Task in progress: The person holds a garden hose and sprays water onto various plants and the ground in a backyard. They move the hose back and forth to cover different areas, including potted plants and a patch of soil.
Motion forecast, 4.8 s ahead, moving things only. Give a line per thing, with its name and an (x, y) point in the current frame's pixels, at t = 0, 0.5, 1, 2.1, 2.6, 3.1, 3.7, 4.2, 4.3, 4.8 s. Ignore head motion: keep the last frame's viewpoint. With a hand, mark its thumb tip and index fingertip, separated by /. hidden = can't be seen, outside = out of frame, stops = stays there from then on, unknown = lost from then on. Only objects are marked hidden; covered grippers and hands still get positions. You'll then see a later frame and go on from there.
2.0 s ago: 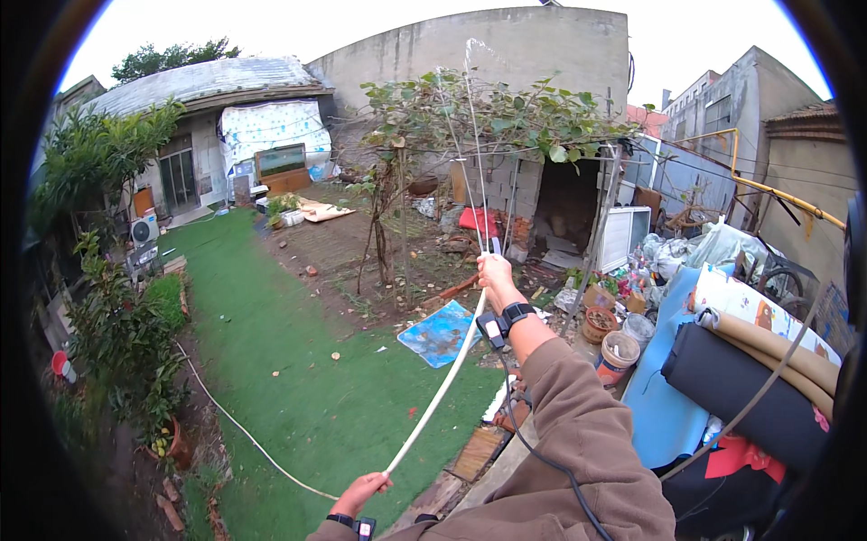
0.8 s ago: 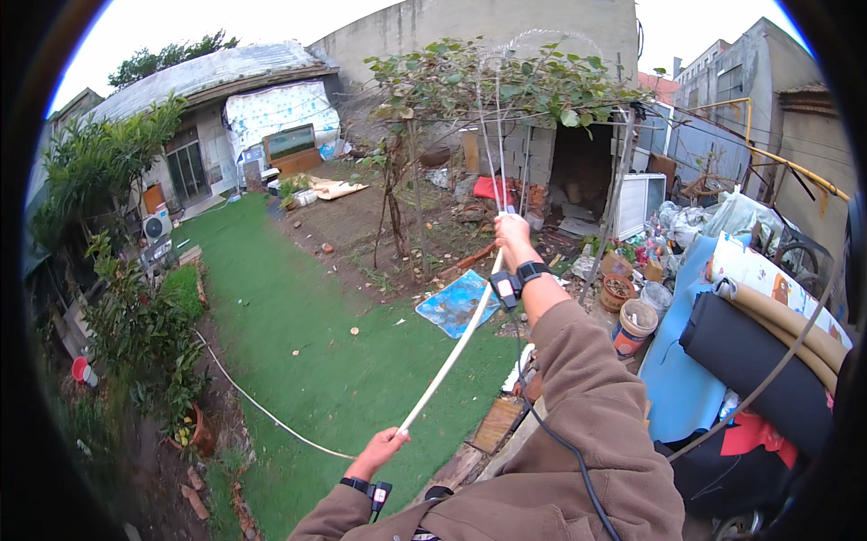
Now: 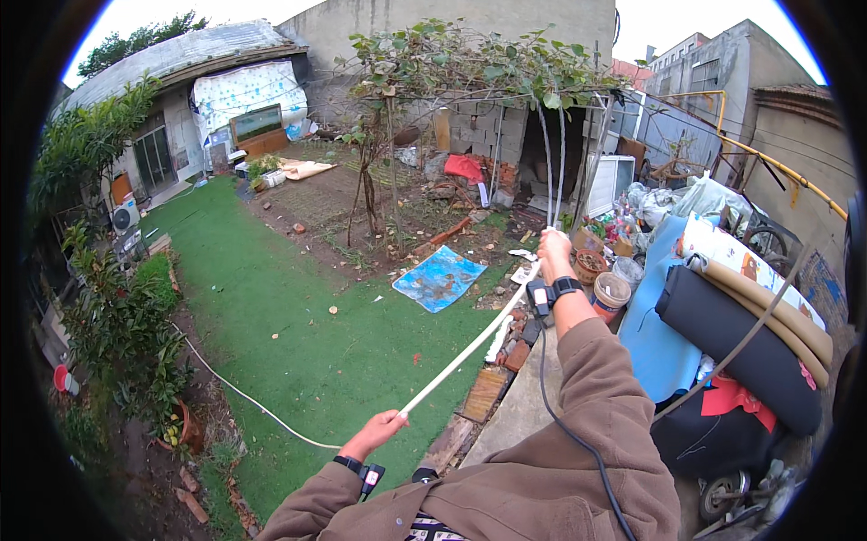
white garden hose: (474, 345) (432, 367) (412, 360) (464, 316) (475, 306) (489, 321) (486, 320) (470, 317) (474, 317) (462, 345)
left hand: (404, 418)/(406, 428) (371, 443)/(375, 450) (364, 442)/(368, 450) (404, 400)/(409, 406) (414, 397)/(421, 396) (422, 401)/(429, 400) (420, 404)/(427, 404) (410, 405)/(417, 405) (412, 405)/(420, 404) (397, 427)/(405, 427)
right hand: (548, 227)/(544, 229) (469, 248)/(466, 250) (451, 230)/(446, 234) (536, 183)/(533, 187) (537, 177)/(533, 176) (553, 191)/(548, 194) (539, 189)/(535, 191) (532, 183)/(529, 186) (542, 187)/(539, 190) (511, 218)/(507, 220)

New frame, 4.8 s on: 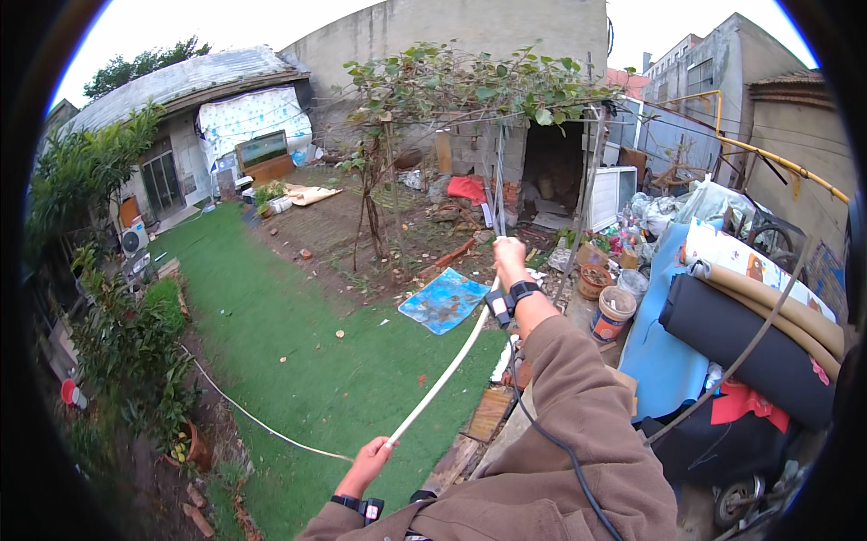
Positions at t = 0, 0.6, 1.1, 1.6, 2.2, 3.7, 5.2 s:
white garden hose: (452, 367) (465, 362) (462, 391) (433, 399) (492, 381) (474, 351) (431, 372)
left hand: (391, 446)/(398, 445) (397, 445)/(405, 444) (393, 459)/(401, 459) (372, 472)/(380, 474) (413, 445)/(421, 446) (411, 435)/(418, 434) (381, 456)/(388, 452)
right hand: (500, 239)/(496, 241) (526, 245)/(520, 246) (511, 269)/(507, 271) (458, 276)/(455, 281) (566, 269)/(560, 271) (529, 225)/(524, 227) (483, 239)/(479, 239)

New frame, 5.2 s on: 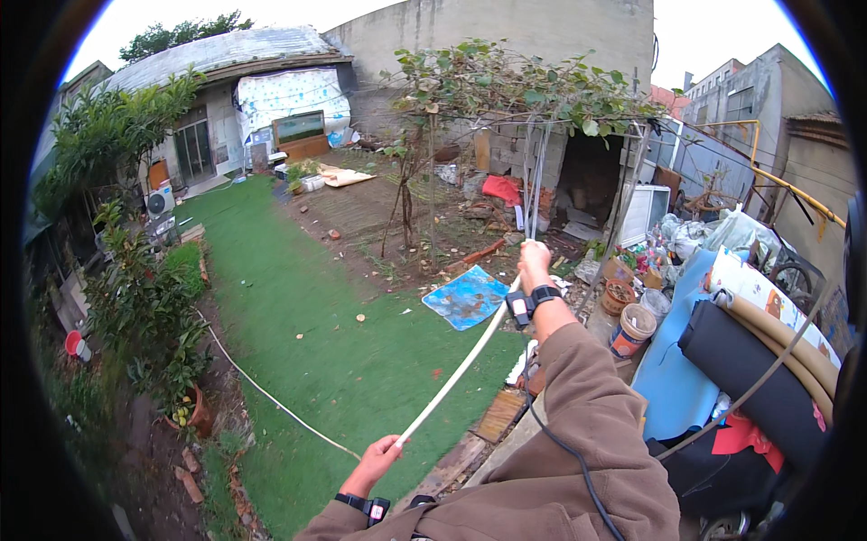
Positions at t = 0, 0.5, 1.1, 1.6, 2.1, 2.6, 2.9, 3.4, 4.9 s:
white garden hose: (463, 367) (437, 366) (451, 399) (457, 445) outside outside hidden outside hidden
left hand: (401, 445)/(408, 442) (373, 450)/(381, 446) (380, 474)/(388, 471) (402, 525)/(400, 523) outside unknown
right hand: (527, 242)/(523, 241) (512, 242)/(506, 241) (520, 281)/(513, 283) (505, 316)/(510, 323) (337, 501)/(335, 504) unknown

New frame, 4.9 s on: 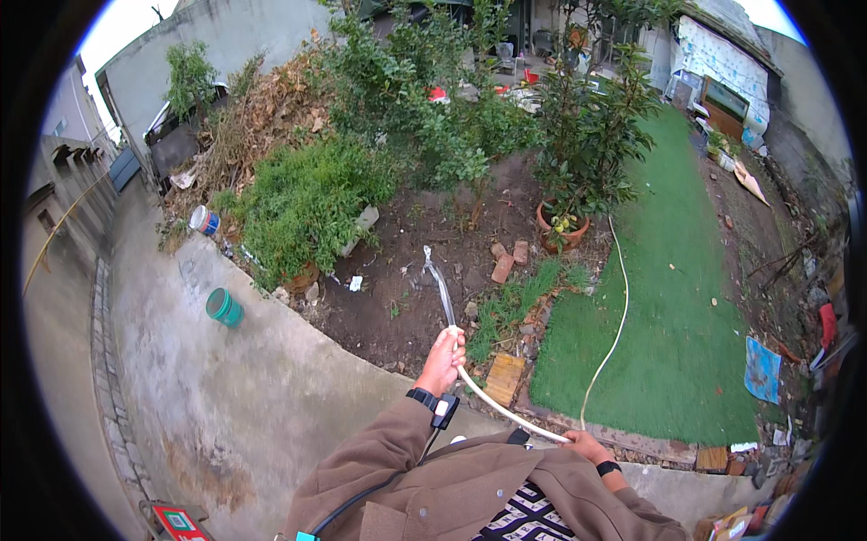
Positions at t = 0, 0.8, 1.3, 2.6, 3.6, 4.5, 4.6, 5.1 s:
white garden hose: (500, 408) (490, 420) (494, 425) (506, 429) (524, 437) (515, 433) (519, 435) (507, 443)
left hand: (455, 332)/(460, 334) (424, 355)/(431, 357) (430, 360)/(436, 361) (445, 362)/(449, 361) (481, 368)/(486, 369) (471, 366)/(478, 369) (476, 373)/(483, 376) (455, 400)/(462, 399)
right hand: (559, 447)/(558, 445) (554, 444)/(552, 441) (557, 448)/(556, 446) (562, 452)/(568, 450) (569, 436)/(570, 431) (739, 497)/(724, 515) (652, 407)/(626, 410) (552, 459)/(551, 448)

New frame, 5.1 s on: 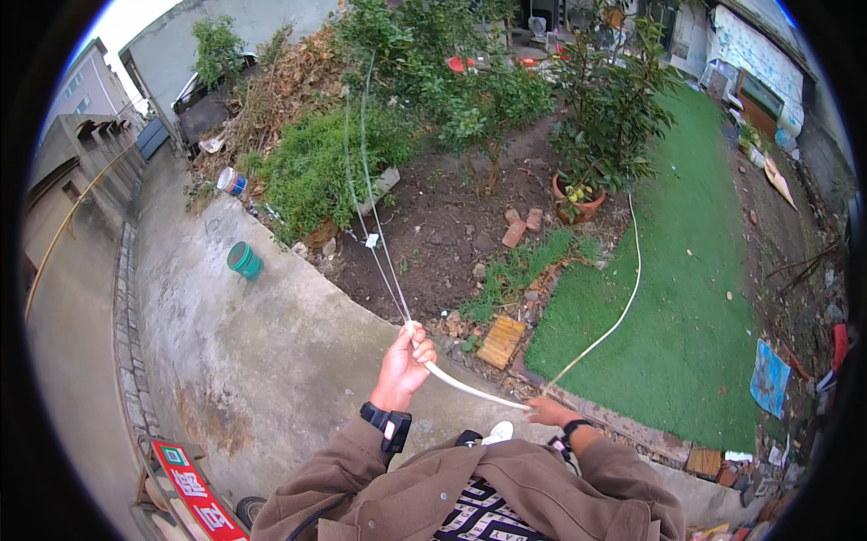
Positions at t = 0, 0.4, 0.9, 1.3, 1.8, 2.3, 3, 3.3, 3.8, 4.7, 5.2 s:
white garden hose: (471, 391) (493, 418) (538, 432) (568, 440) (570, 434) (565, 432) (561, 432) (571, 431) (579, 417) (585, 404) (588, 410)
left hand: (411, 328)/(418, 328) (425, 350)/(430, 346) (481, 365)/(483, 361) (515, 378)/(518, 376) (517, 375)/(519, 372) (520, 375)/(520, 374) (540, 380)/(542, 377) (536, 371)/(539, 369) (533, 350)/(538, 349) (558, 344)/(563, 345) (554, 346)/(561, 348)
right hand: (525, 421)/(527, 411) (563, 454)/(570, 453) (597, 456)/(604, 456) (619, 461)/(623, 459) (624, 458)/(623, 455) (624, 456)/(623, 453) (624, 462)/(624, 457) (623, 454)/(621, 450) (617, 441)/(617, 439) (622, 437)/(622, 436) (627, 446)/(628, 445)

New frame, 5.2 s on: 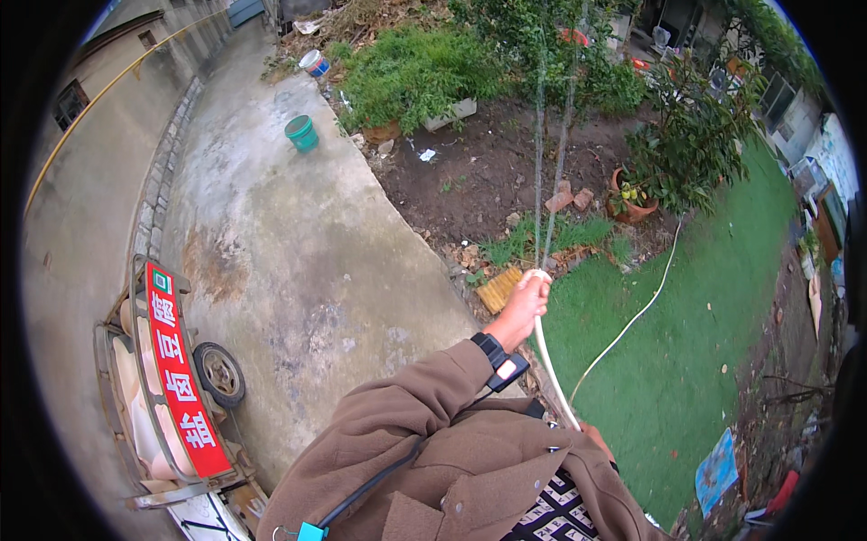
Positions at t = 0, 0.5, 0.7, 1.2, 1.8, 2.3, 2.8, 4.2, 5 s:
white garden hose: (550, 368) (557, 359) (559, 361) (550, 371) (553, 355) (558, 362) (542, 367) (531, 382) (550, 364)
left hand: (544, 276)/(550, 280) (564, 274)/(568, 278) (564, 275)/(568, 279) (557, 283)/(563, 285) (558, 270)/(562, 274) (569, 284)/(574, 289) (550, 290)/(554, 291) (531, 308)/(534, 309) (554, 275)/(558, 276)

